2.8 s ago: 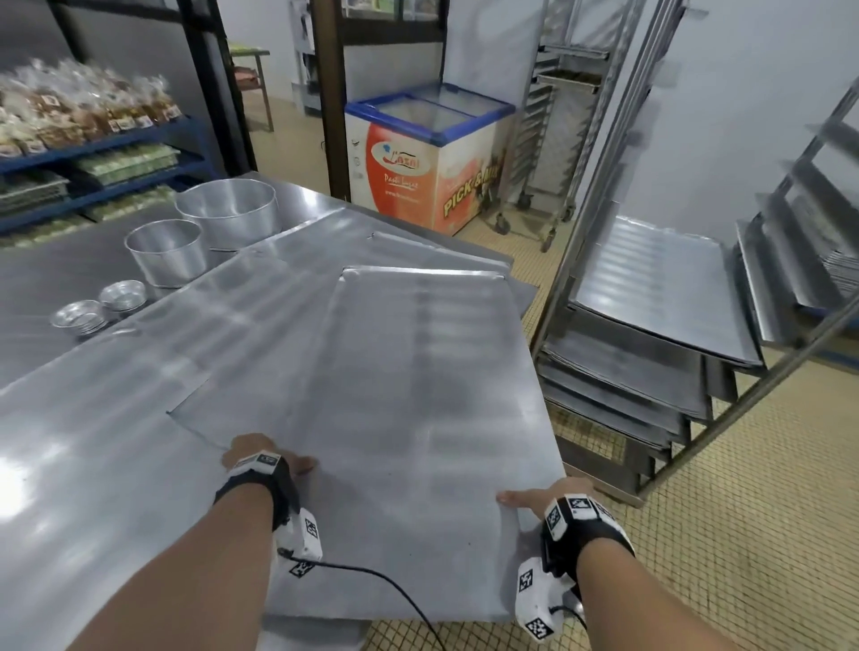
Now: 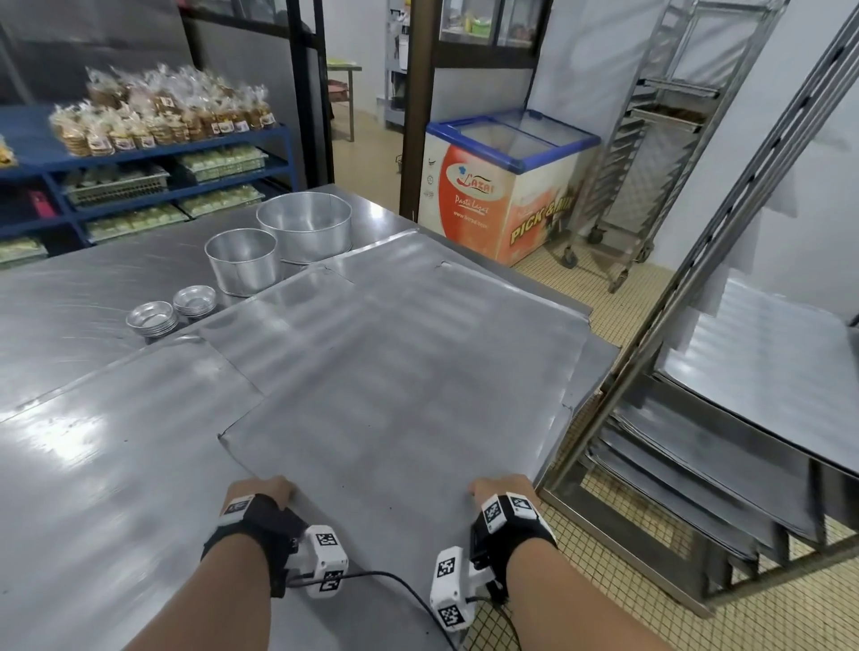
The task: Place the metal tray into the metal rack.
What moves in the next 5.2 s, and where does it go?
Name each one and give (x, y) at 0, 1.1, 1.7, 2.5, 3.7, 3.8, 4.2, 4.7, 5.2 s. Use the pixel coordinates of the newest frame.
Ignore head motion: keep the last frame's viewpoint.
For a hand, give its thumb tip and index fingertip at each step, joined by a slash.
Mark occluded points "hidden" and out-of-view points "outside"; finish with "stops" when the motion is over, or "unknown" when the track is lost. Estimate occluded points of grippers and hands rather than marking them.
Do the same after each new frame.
large flat metal tray: (409, 409) (430, 474) (488, 511) (487, 485) (617, 622) (641, 648) outside outside outside
left hand: (311, 505)/(294, 500) (276, 601)/(267, 603) (335, 598)/(303, 623) (390, 510)/(318, 536) (427, 632)/(365, 633) (438, 642)/(363, 622) outside outside (691, 584)/(645, 569)
right hand: (477, 504)/(485, 514) (540, 632)/(530, 589) (612, 646)/(594, 628) (623, 582)/(621, 586) outside outside outside outside outside

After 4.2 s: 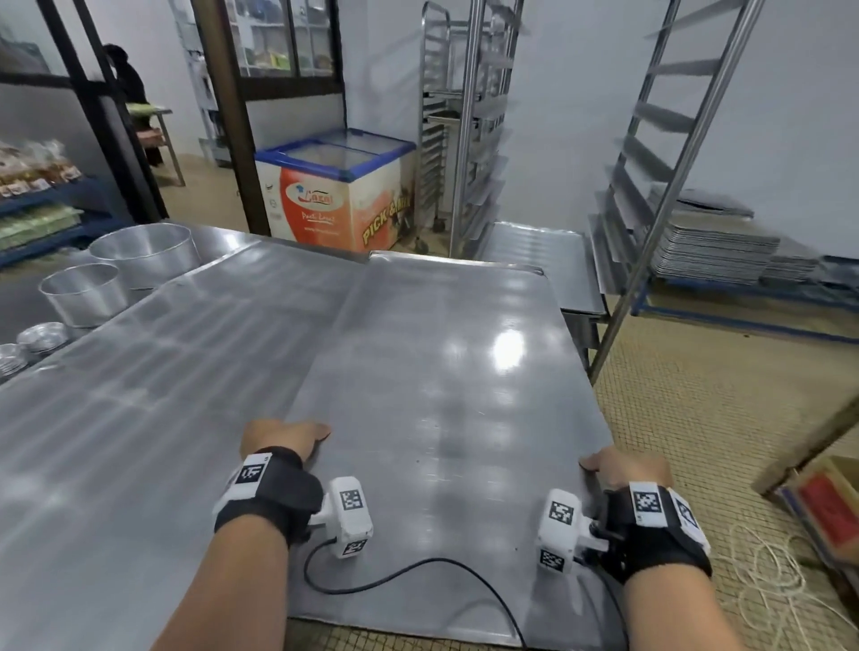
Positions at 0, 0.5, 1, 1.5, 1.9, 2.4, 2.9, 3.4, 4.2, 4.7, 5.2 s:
large flat metal tray: (450, 409) (531, 391) (564, 343) (554, 298) (538, 276) (542, 254) (546, 238) (546, 236) (546, 226) (552, 215) (554, 209)
left hand: (336, 428)/(305, 438) (411, 408)/(386, 410) (454, 367)/(431, 371) (460, 333)/(432, 336) (463, 303)/(437, 310) (475, 293)/(447, 300) (482, 270)/(464, 278) (497, 273)/(471, 272) (501, 315)/(511, 286) (502, 294)/(516, 269) (507, 283)/(518, 261)
right hand: (584, 465)/(600, 475) (662, 479)/(679, 489) (660, 411)/(663, 420) (642, 372)/(652, 371) (614, 332)/(621, 341) (609, 318)/(610, 326) (601, 298)/(611, 302) (591, 290)/(603, 299) (575, 326)/(570, 293) (572, 304)/(570, 276) (575, 289)/(570, 265)

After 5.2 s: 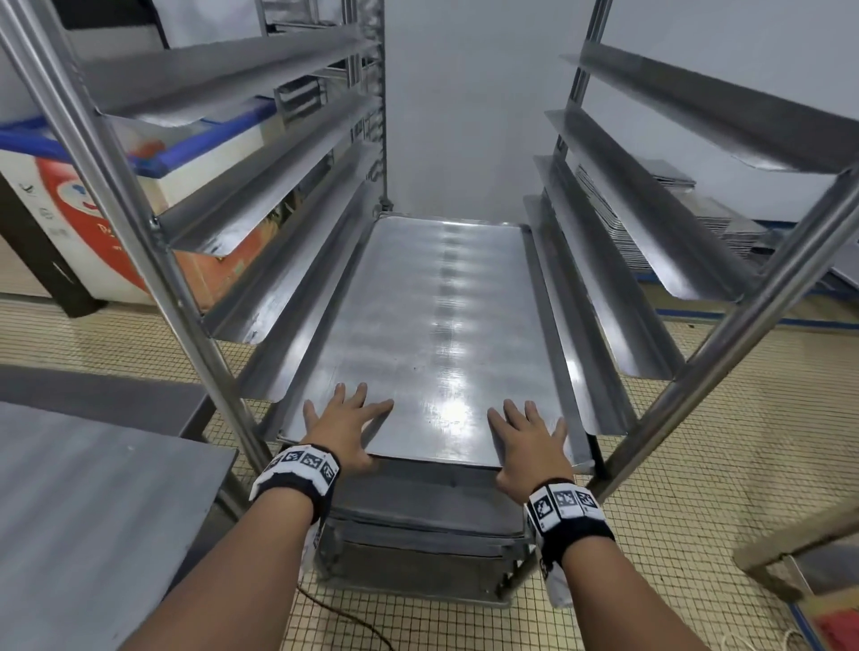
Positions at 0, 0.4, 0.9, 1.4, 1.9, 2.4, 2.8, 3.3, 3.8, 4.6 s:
large flat metal tray: (443, 322) (446, 321) (316, 424) stops
left hand: (369, 463)/(391, 398) (352, 455)/(384, 406) (249, 580)/(247, 555) outside unknown
right hand: (505, 467)/(492, 406) (503, 458)/(493, 402) (380, 514)/(383, 495) outside outside outside outside outside outside outside

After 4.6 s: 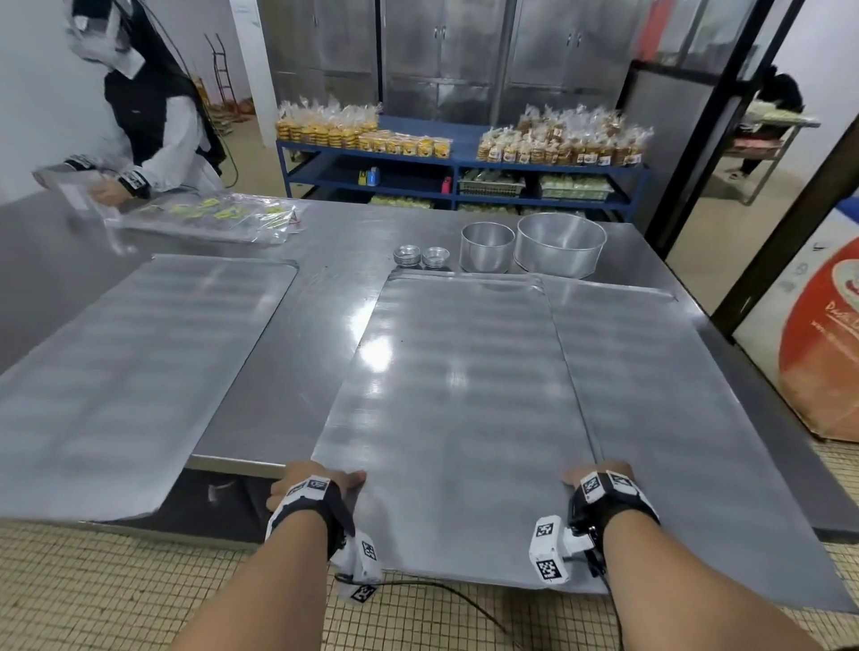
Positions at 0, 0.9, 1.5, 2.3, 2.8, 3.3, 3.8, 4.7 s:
large flat metal tray: (463, 409) (480, 396) (449, 416) (443, 544) (441, 611) (445, 566) (446, 537) outside
left hand: (373, 475)/(323, 490) (392, 462)/(347, 473) (352, 486)/(299, 484) (303, 594)/(256, 586) outside/(243, 647) (341, 528)/(317, 546) (362, 495)/(335, 508) (385, 582)/(355, 543)
right hand: (566, 478)/(563, 466) (580, 462)/(602, 463) (557, 516)/(557, 509) outside outside (566, 619)/outside (561, 590)/(616, 649) outside

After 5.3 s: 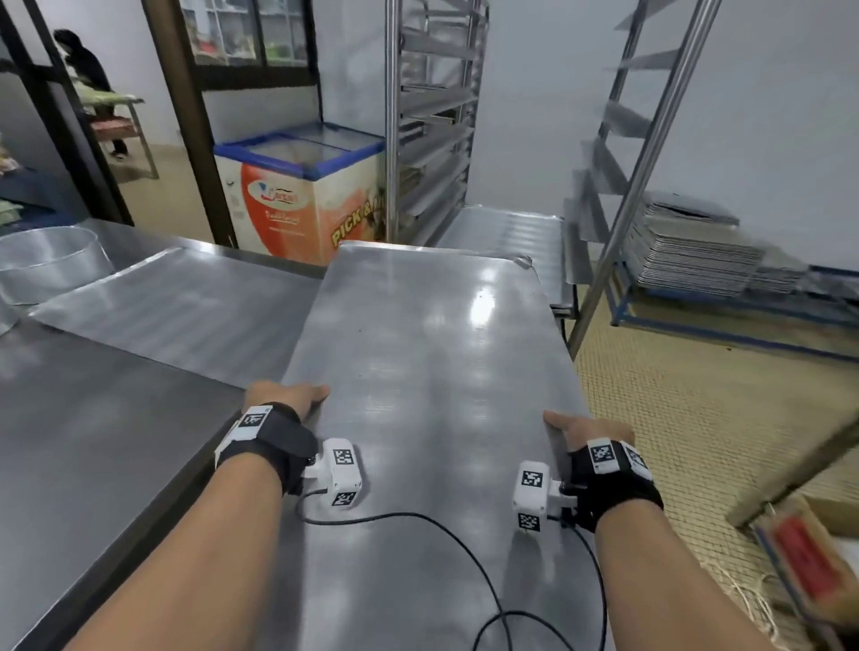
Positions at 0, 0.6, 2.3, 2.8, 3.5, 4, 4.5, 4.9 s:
large flat metal tray: (436, 409) (468, 398) (489, 309) (490, 306) (491, 284) (489, 275) (494, 256) (501, 243)
left hand: (327, 388)/(288, 398) (367, 359)/(337, 358) (429, 255)/(403, 259) (445, 249)/(414, 251) (452, 350)/(461, 302) (456, 333)/(464, 288) (467, 298)/(474, 261) (476, 278)/(483, 249)
right hand: (548, 414)/(576, 437) (567, 413)/(593, 427) (557, 279)/(572, 291) (549, 263)/(568, 276) (474, 354)/(499, 304) (495, 345)/(492, 293) (498, 305)/(499, 267) (509, 285)/(506, 252)

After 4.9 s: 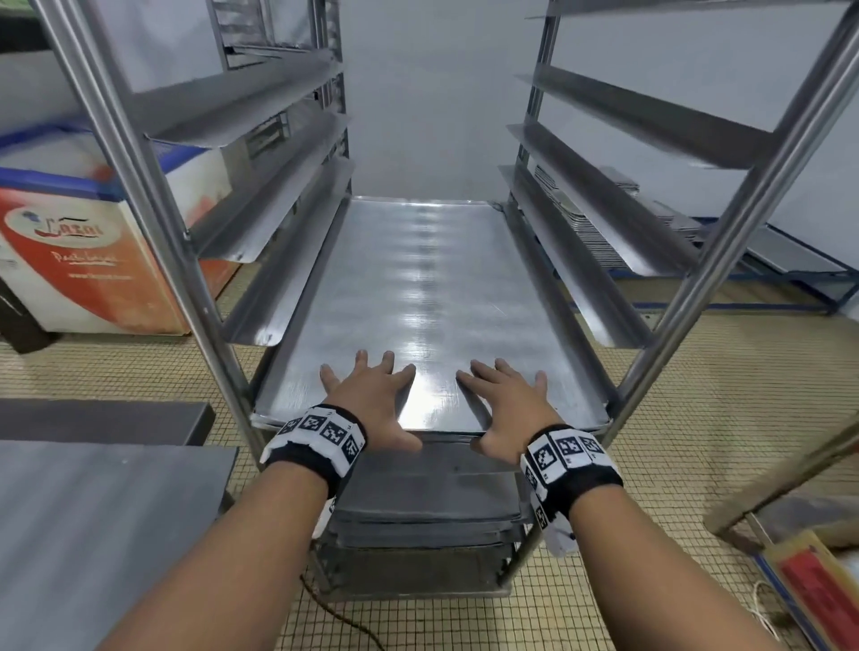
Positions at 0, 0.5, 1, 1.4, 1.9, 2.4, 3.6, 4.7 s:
large flat metal tray: (87, 537) (87, 537) (87, 537) (87, 537) outside outside outside outside
left hand: (420, 447)/(415, 367) (422, 407)/(418, 340) (405, 402)/(399, 362) (342, 459)/(320, 401) outside outside outside unknown
right hand: (480, 440)/(459, 368) (477, 406)/(461, 341) (473, 405)/(467, 368) (400, 463)/(384, 405) (247, 535)/(239, 500) (202, 549)/(201, 503) outside/(239, 534) outside

